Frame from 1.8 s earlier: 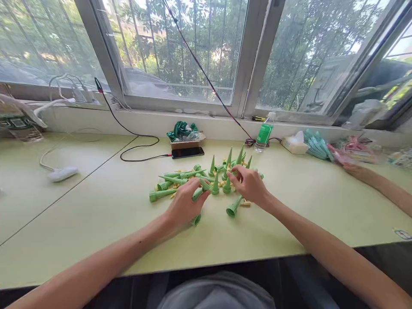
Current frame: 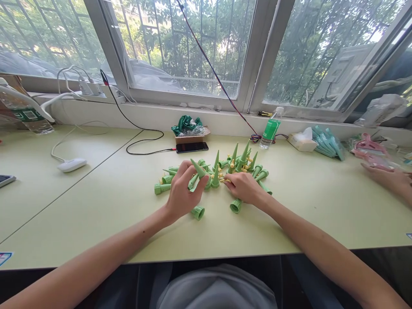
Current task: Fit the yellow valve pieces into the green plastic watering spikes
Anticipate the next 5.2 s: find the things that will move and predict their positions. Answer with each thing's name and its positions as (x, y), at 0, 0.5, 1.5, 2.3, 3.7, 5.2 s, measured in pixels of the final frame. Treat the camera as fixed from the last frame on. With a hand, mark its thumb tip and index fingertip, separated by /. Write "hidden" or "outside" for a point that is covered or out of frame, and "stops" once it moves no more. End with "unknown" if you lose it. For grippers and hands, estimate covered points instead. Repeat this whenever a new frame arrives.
green plastic watering spike: (200, 170) (206, 175) (207, 177) (209, 180) (211, 184) (211, 184)
small yellow valve piece: (226, 181) (223, 182) (220, 183) (218, 186) stops
left hand: (205, 175)/(204, 177) (210, 183)/(207, 187) (210, 183)/(211, 180) (211, 185)/(211, 184) (212, 189)/(214, 188) (213, 189)/(212, 192)
right hand: (227, 181)/(229, 186) (226, 182)/(228, 186) (222, 185)/(222, 188) (221, 188)/(221, 189) (222, 185)/(221, 192) (219, 188)/(217, 192)

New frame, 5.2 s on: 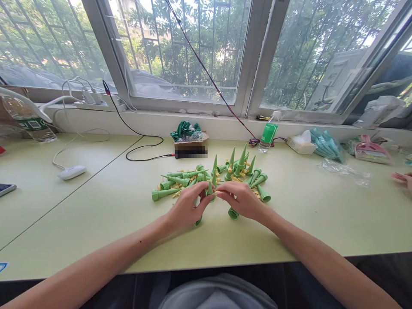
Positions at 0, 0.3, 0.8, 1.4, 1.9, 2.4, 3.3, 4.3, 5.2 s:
right hand: (218, 193)/(217, 197) (220, 191)/(216, 192) (221, 190)/(218, 196) (219, 192)/(213, 189) (219, 191)/(220, 198) (219, 191)/(218, 192) (219, 192)/(226, 202) (218, 195)/(214, 193) (219, 193)/(224, 202)

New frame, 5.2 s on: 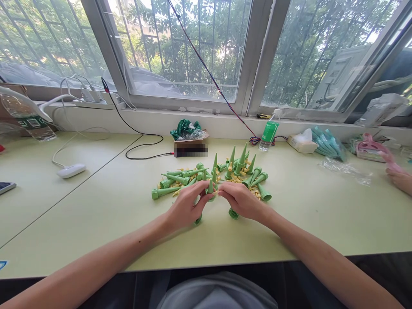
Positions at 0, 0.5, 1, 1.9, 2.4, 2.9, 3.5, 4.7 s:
left hand: (211, 194)/(212, 194) (210, 187)/(209, 184) (211, 186)/(210, 183) (212, 197)/(219, 195) (213, 196)/(219, 194) (212, 196)/(222, 193) (211, 191)/(209, 192) (211, 194)/(213, 194)
right hand: (219, 192)/(224, 201) (218, 193)/(213, 187) (219, 192)/(215, 189) (221, 190)/(226, 201) (221, 190)/(219, 195) (222, 189)/(219, 191) (219, 192)/(214, 186) (221, 191)/(222, 199)

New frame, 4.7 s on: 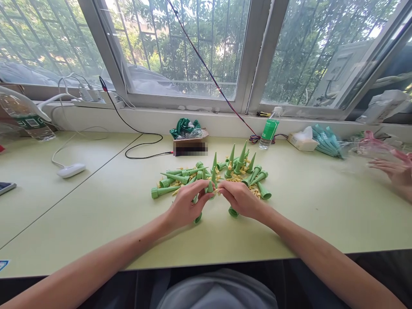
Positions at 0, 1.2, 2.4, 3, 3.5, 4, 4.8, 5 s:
right hand: (221, 190)/(222, 198) (218, 196)/(215, 192) (221, 190)/(227, 201) (221, 189)/(225, 197) (219, 191)/(215, 188) (220, 190)/(223, 198) (218, 193)/(214, 189) (218, 193)/(216, 190)

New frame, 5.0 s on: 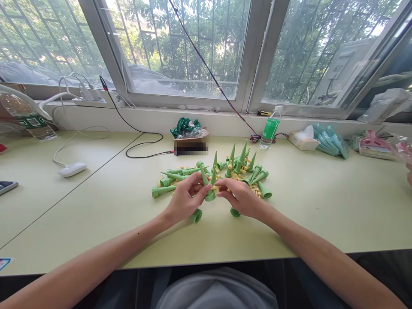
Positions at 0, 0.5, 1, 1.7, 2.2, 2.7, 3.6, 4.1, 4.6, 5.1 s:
green plastic watering spike: (206, 182) (210, 187) (213, 191) (209, 187) (211, 188) (206, 182) (210, 186) (209, 186) (209, 186) (206, 182)
left hand: (212, 187)/(209, 185) (214, 193)/(213, 190) (215, 199)/(213, 201) (213, 192)/(210, 193) (213, 194)/(212, 196) (213, 187)/(208, 187) (213, 191)/(211, 193) (214, 191)/(211, 194) (213, 191)/(212, 192) (212, 186)/(209, 186)
right hand: (218, 192)/(215, 189) (220, 190)/(226, 199) (220, 189)/(226, 199) (218, 191)/(217, 194) (219, 189)/(226, 199) (219, 193)/(216, 188) (219, 188)/(217, 187) (218, 191)/(219, 196) (219, 189)/(223, 198) (219, 191)/(215, 188)

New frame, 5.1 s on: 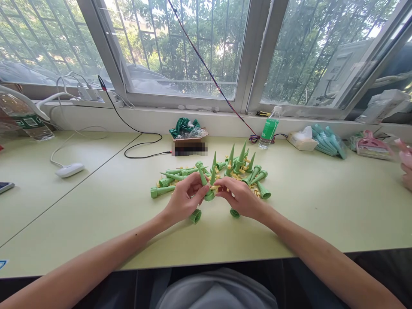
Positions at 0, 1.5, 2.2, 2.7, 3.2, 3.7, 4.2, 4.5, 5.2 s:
right hand: (218, 192)/(214, 188) (217, 193)/(215, 194) (216, 194)/(215, 195) (218, 193)/(213, 189) (218, 191)/(213, 188) (219, 191)/(219, 197) (218, 191)/(215, 189) (218, 192)/(212, 187) (218, 190)/(221, 199)

